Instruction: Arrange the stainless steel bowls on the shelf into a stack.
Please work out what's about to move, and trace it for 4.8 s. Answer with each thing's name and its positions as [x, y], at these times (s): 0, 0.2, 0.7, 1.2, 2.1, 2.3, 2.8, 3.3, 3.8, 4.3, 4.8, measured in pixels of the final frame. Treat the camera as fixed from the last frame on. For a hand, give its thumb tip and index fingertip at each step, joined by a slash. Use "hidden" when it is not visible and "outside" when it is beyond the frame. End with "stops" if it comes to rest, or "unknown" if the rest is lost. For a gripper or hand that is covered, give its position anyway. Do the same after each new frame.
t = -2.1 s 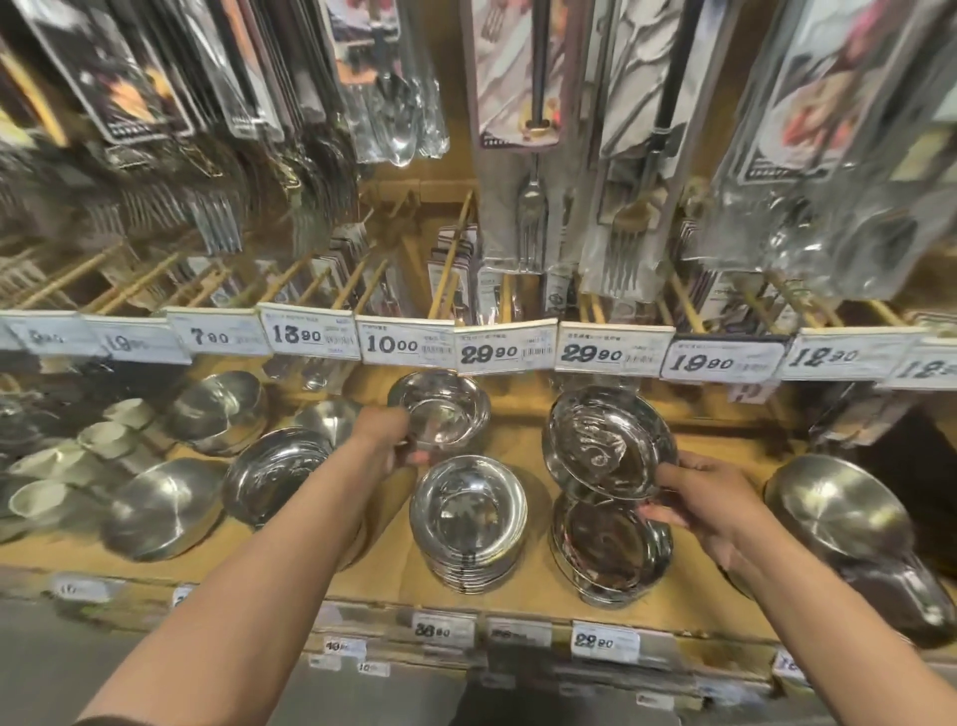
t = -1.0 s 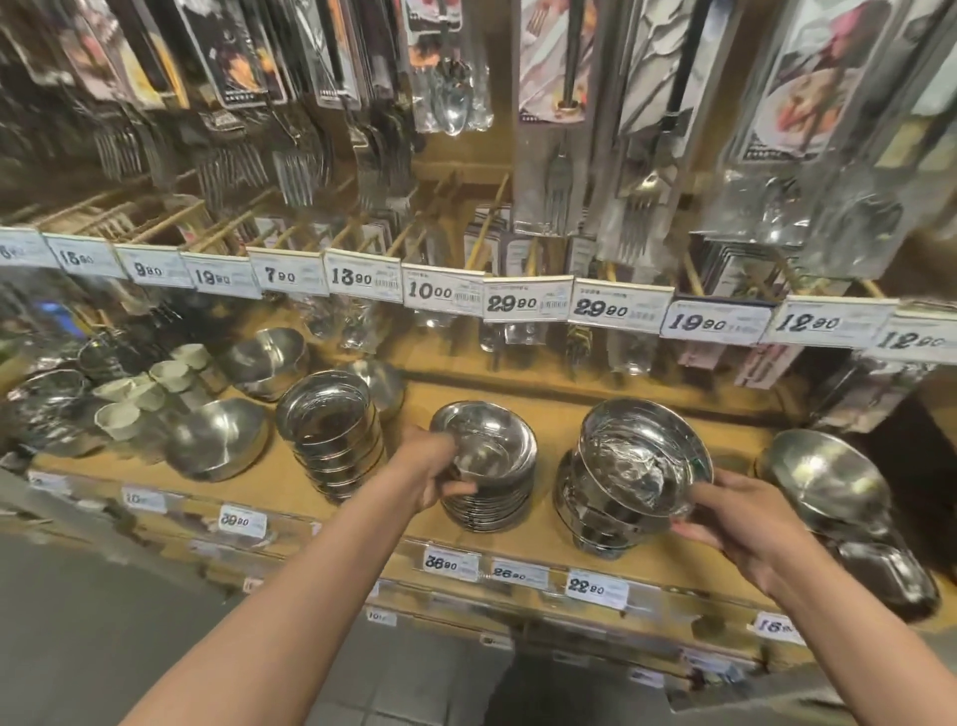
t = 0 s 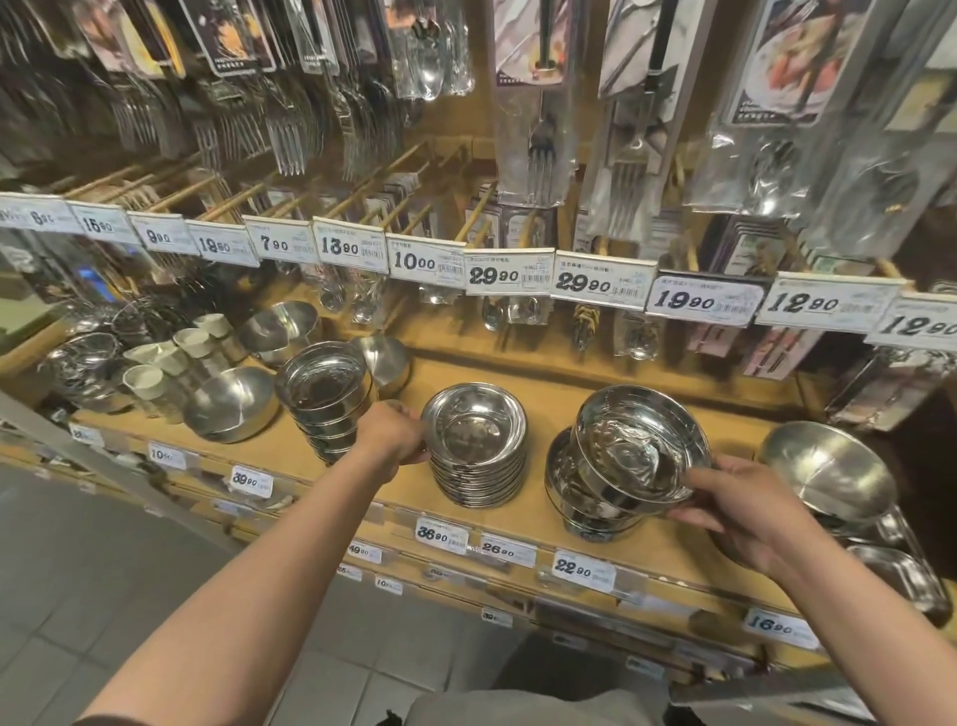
deep polished steel bowl: [639, 449] [635, 445] [623, 443] [623, 467] [603, 452] [604, 455] stops
left hand: [436, 432]/[423, 420] [434, 428]/[422, 423] [468, 390]/[475, 386] [557, 423]/[562, 447] [559, 451]/[544, 463] [557, 446]/[544, 455] [556, 447]/[547, 453] [545, 432]/[548, 450] [556, 448]/[555, 452] [404, 423]/[409, 429] [434, 427]/[428, 424]
right hand: [676, 483]/[674, 475] [668, 481]/[661, 472] [663, 464]/[656, 450] [665, 465]/[647, 450] [635, 481]/[655, 463] [639, 484]/[653, 468] [641, 486]/[653, 462] [651, 449]/[648, 441] [676, 452]/[672, 454] [548, 467]/[539, 456] [511, 445]/[512, 461]

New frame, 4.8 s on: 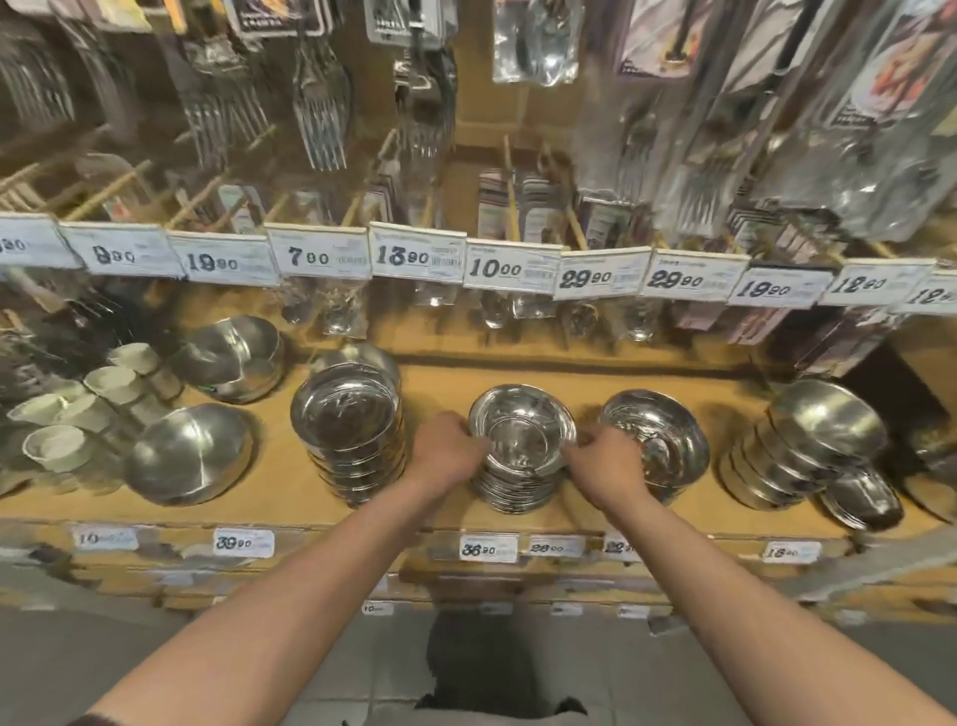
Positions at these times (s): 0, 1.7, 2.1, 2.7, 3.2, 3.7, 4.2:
right hand: [568, 444]/[571, 460] [567, 443]/[572, 465] [567, 448]/[571, 467] [565, 451]/[571, 469] [568, 443]/[562, 454] [562, 421]/[551, 411] [386, 438]/[370, 449]

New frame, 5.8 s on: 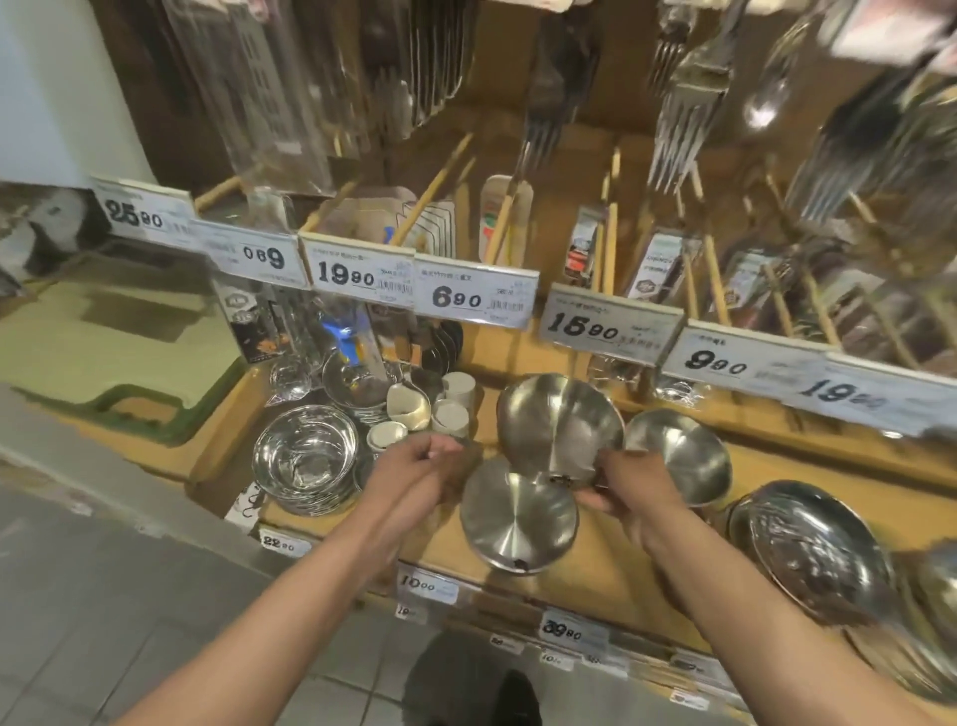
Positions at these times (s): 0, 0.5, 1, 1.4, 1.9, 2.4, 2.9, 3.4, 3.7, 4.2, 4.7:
wide brushed steel bowl: [559, 428] [693, 557] [722, 659] [717, 646] [699, 620] [653, 592] [665, 602] [659, 596] [652, 575] [583, 487] [535, 486]
wide brushed steel bowl: [680, 457] [680, 457] [680, 457] [665, 461] [603, 448] [517, 507] [520, 501] [520, 506] [516, 506] [511, 514] [524, 556]
left hand: [481, 447]/[478, 457] [561, 462]/[574, 467] [637, 466]/[617, 471] [634, 464]/[615, 455] [548, 446]/[544, 446] [477, 503]/[464, 496] [477, 514]/[467, 501] [479, 528]/[472, 527] [486, 533]/[473, 535] [487, 531]/[471, 535] [469, 519]/[472, 525]
right hand: [595, 465]/[588, 463] [731, 638]/[730, 601] outside/[754, 713] outside/[754, 694] [732, 711]/[728, 663] [685, 666]/[681, 634] [698, 677]/[690, 647] [689, 668]/[681, 643] [682, 644]/[675, 621] [607, 523]/[616, 518] [573, 514]/[575, 514]

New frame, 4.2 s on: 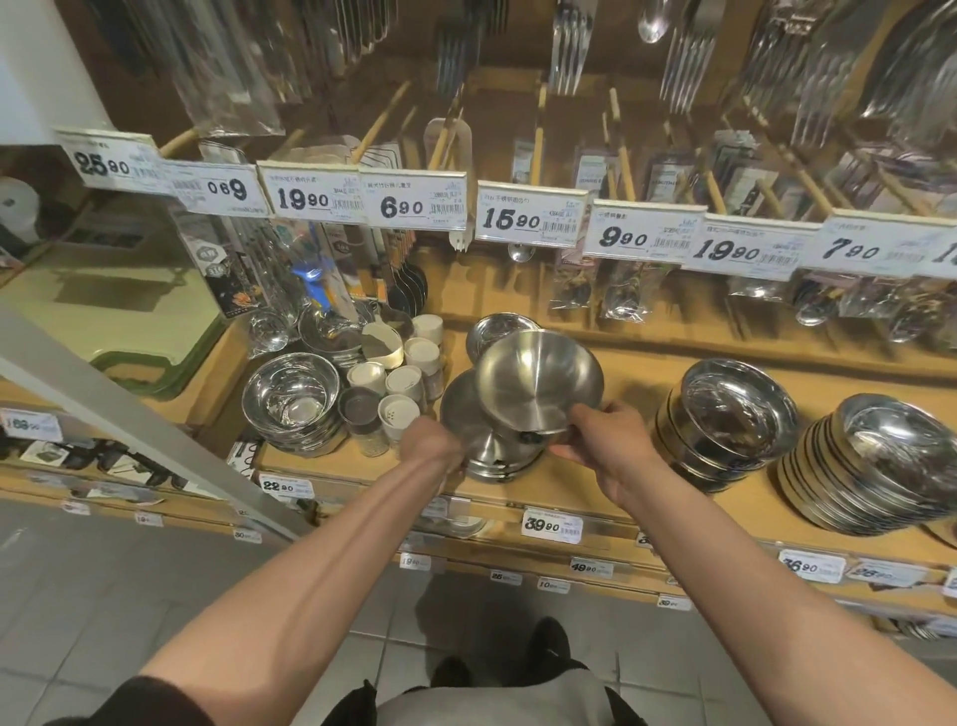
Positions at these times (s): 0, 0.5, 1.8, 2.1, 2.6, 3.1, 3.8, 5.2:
wide brushed steel bowl: [538, 383] [501, 395] [499, 403] [499, 402] [508, 400] stops
wide brushed steel bowl: [481, 421] [496, 452] [504, 453] [504, 453] [504, 453] [504, 453] [505, 445] [508, 445]
left hand: [464, 443]/[450, 450] [446, 433]/[451, 441] [462, 421]/[462, 431] [459, 415]/[461, 426] [461, 408]/[454, 400] [459, 402]/[447, 391] [450, 399]/[451, 400] [394, 360]/[404, 363]
right hand: [564, 414]/[572, 410] [536, 416]/[539, 418] [536, 400]/[538, 400] [534, 406]/[532, 414] [548, 414]/[557, 401] [555, 406]/[550, 393] [553, 397]/[543, 400] unknown

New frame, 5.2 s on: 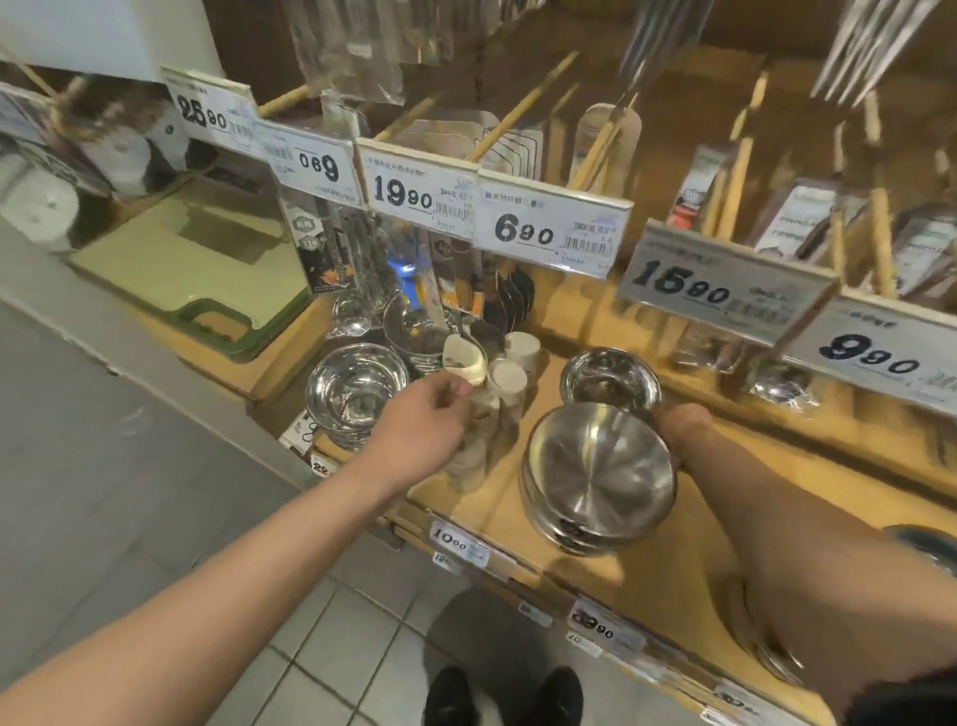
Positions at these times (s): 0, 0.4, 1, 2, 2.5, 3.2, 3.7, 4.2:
small polished steel bowl: [610, 383] [647, 387] [766, 464] outside outside outside outside outside
left hand: [468, 395]/[479, 401] [491, 391]/[498, 395] [591, 407]/[608, 399] outside outside outside outside outside

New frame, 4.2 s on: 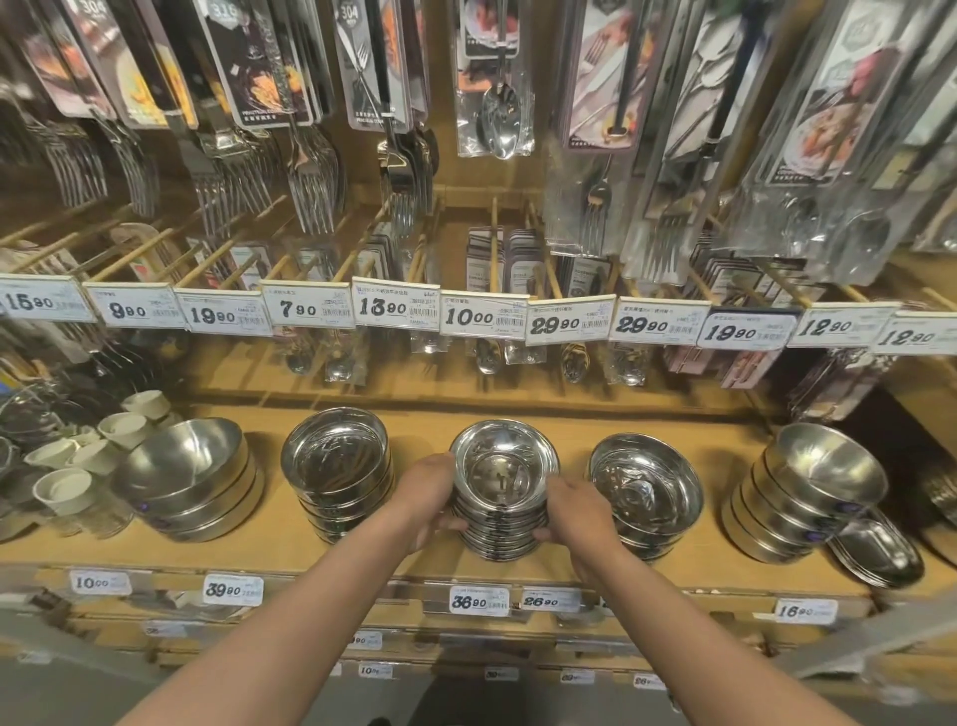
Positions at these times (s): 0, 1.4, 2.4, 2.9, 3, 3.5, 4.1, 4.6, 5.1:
deep polished steel bowl: [646, 484] [646, 484] [646, 484] [646, 484] [646, 484] [646, 484] [643, 484] [642, 486] [636, 554]
stack of deep polished steel bowls: [644, 542] [644, 542] [644, 542] [644, 542] [644, 542] [644, 542] [646, 546] [646, 546] [629, 633]
left hand: [466, 463]/[485, 461] [443, 461]/[468, 456] [476, 567]/[489, 562] [585, 534]/[597, 539] [582, 522]/[591, 526] [584, 509]/[602, 510] [587, 493]/[608, 504] [579, 475]/[593, 484] [576, 529]/[588, 537]
right hand: [551, 477]/[535, 487] [529, 471]/[518, 465] [704, 600]/[677, 594] [770, 562]/[746, 567] [749, 546]/[729, 544] [705, 518]/[686, 513] [700, 485]/[675, 480] [690, 453]/[662, 458] [682, 510]/[634, 530]

